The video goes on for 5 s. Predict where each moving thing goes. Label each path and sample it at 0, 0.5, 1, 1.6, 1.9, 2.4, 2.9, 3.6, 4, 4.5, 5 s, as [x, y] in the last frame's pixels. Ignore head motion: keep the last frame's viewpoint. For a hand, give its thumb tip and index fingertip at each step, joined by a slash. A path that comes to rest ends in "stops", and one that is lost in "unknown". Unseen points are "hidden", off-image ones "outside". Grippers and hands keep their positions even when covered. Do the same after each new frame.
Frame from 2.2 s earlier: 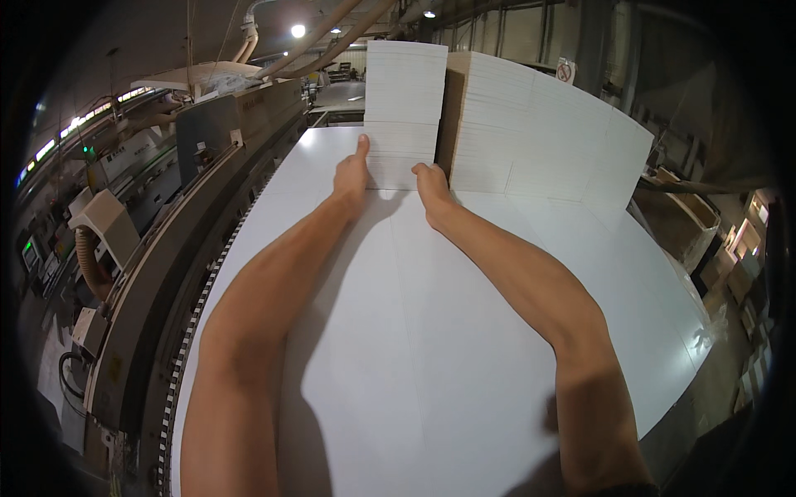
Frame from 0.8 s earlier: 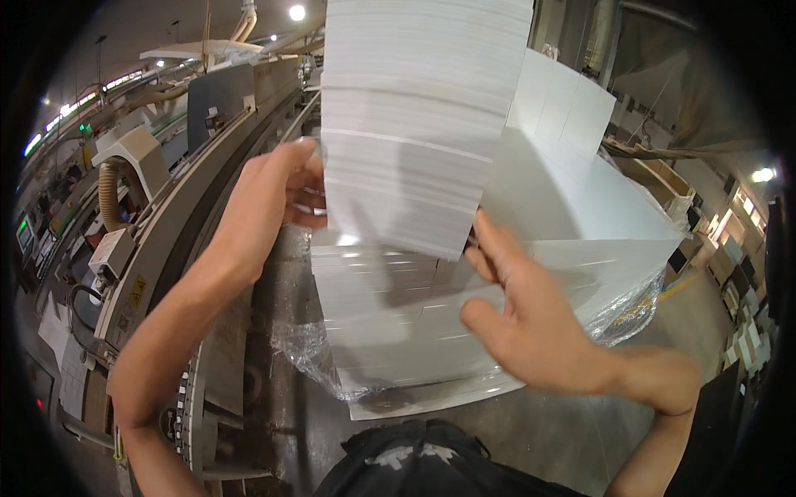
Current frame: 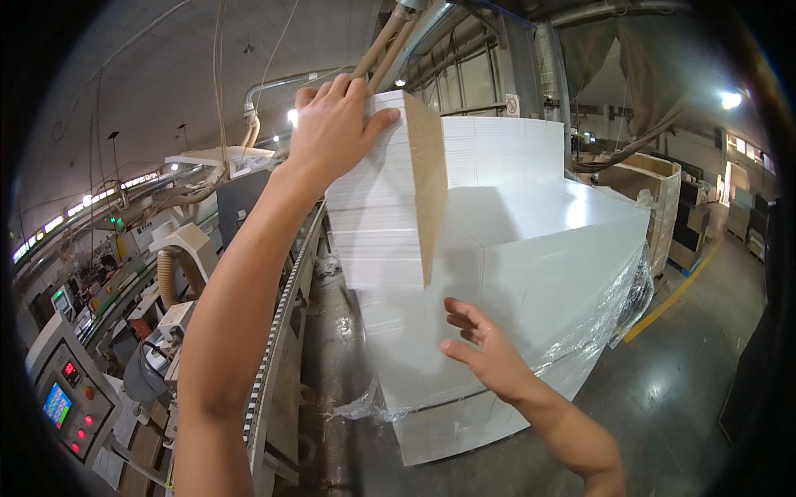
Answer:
narrow white laminated board: [376, 98] [213, 130] [135, 399] outside outside outside [210, 480] [221, 429] hidden hidden hidden
narrow white laminated board: hidden hidden hidden hidden hidden hidden hidden hidden [323, 120] [385, 106] [335, 102]
left hand: [392, 110]/[362, 93] [164, 146]/[150, 140] [113, 476]/[120, 458] outside outside outside outside [237, 485]/[220, 479] [270, 377]/[255, 344] [389, 123]/[358, 106] [282, 112]/[269, 99]
right hand: [440, 343]/[447, 302] [349, 243]/[357, 221] [210, 360]/[206, 330] outside outside/[229, 483] outside/[227, 479] [235, 462]/[228, 442] outside outside outside/[446, 493] [403, 443]/[382, 422]

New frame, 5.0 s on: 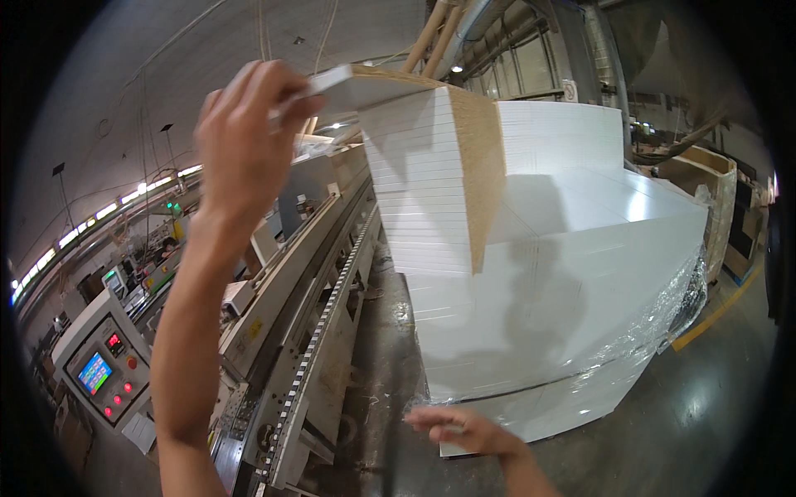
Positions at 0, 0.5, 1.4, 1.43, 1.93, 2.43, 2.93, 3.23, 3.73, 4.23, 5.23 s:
narrow white laminated board: [367, 87] [173, 243] [234, 496] [234, 495] [226, 477] [231, 448] [237, 424] [234, 419] [221, 371] hidden hidden
narrow white laminated board: hidden hidden hidden hidden hidden hidden hidden hidden [435, 102] [435, 102] [236, 146]
left hand: [308, 100]/[294, 89] [89, 350]/[86, 317] outside outside outside outside [252, 480]/[233, 480] [253, 475]/[237, 470] [235, 447]/[228, 433] [368, 188]/[349, 142] [98, 252]/[87, 242]
right hand: [430, 436]/[413, 412] [301, 93]/[285, 118] [260, 473]/[261, 468] [258, 472]/[260, 466] [253, 467]/[260, 450] [261, 444]/[264, 428] [261, 417]/[273, 417] [253, 433]/[258, 446] [267, 435]/[266, 445] [407, 469]/[405, 466] [387, 241]/[368, 215]

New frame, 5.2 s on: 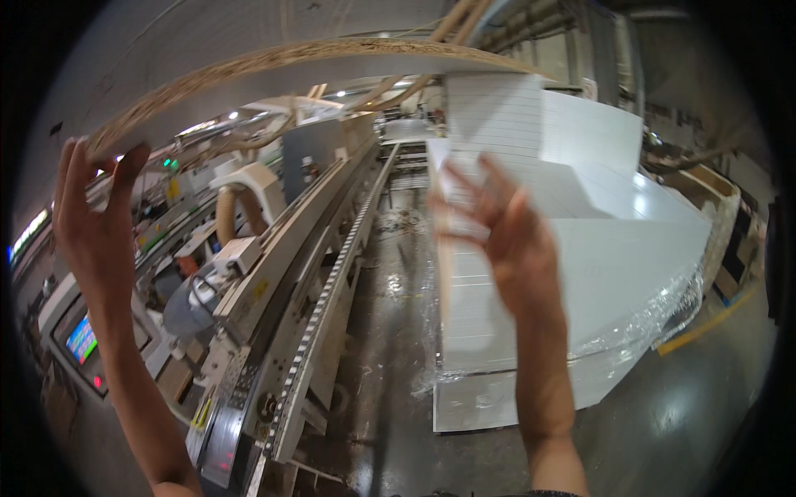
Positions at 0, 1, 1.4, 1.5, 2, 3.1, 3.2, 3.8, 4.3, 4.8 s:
narrow white laminated board: [317, 72] [229, 457] [219, 437] [215, 431] [218, 384] [265, 313] hidden hidden hidden hidden
narrow white laminated board: hidden hidden hidden hidden hidden [475, 73] [475, 73] [529, 74] [437, 48] [221, 346]
left hand: [127, 164]/[115, 151] outside outside outside [247, 496]/[219, 483] [308, 374]/[297, 358] [322, 330]/[313, 311] [527, 91]/[498, 70] [353, 64]/[353, 43] [143, 440]/[138, 410]
right hand: [530, 189]/[477, 164] [264, 438]/[267, 430] [269, 431]/[275, 406] [267, 431]/[274, 405] [273, 412]/[274, 391] [383, 446]/[390, 438] [380, 441]/[388, 434] [448, 447]/[451, 438] [522, 316]/[500, 289] [323, 290]/[314, 264]

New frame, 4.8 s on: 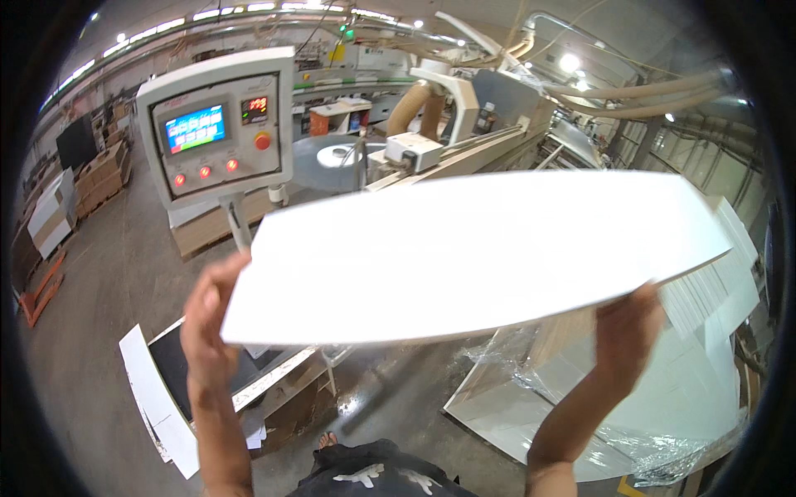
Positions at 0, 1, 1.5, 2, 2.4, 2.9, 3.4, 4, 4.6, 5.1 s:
narrow white laminated board: [473, 258] [288, 314] [310, 299] [344, 262] [368, 262] hidden hidden hidden hidden hidden
narrow white laminated board: hidden hidden hidden hidden [732, 218] [732, 218] [730, 214] [731, 214] [734, 152] [364, 270]
left hand: [228, 311]/[239, 260] [246, 391]/[222, 369] [257, 375]/[237, 349] [301, 326]/[292, 324] [346, 318]/[337, 303] [630, 305]/[657, 279] [742, 244]/[733, 216] [741, 241]/[744, 212] unknown
right hand: [635, 288]/[620, 254] [322, 315]/[343, 303] [338, 304]/[354, 286] [390, 274]/[402, 264] [410, 391]/[416, 389] [426, 388]/[429, 377] [456, 415]/[460, 403] [560, 360]/[564, 333] [768, 289]/[742, 229] [513, 298]/[513, 247]

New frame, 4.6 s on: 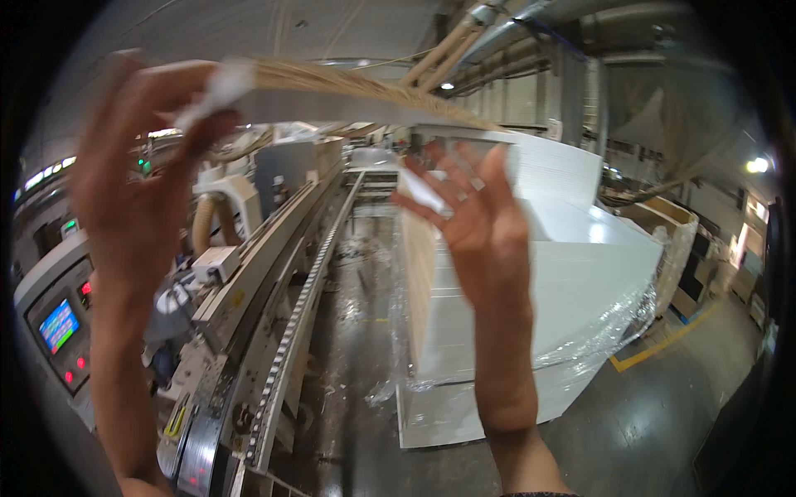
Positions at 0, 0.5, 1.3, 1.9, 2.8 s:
narrow white laminated board: [348, 99] [179, 382] [215, 465] [217, 438] [224, 380]
left hand: [211, 121]/[212, 83] outside/[124, 487] outside outside [230, 436]/[210, 430]
right hand: [496, 156]/[448, 136] [243, 352]/[243, 315] [233, 440]/[242, 422] [236, 427]/[239, 401] [239, 379]/[250, 375]

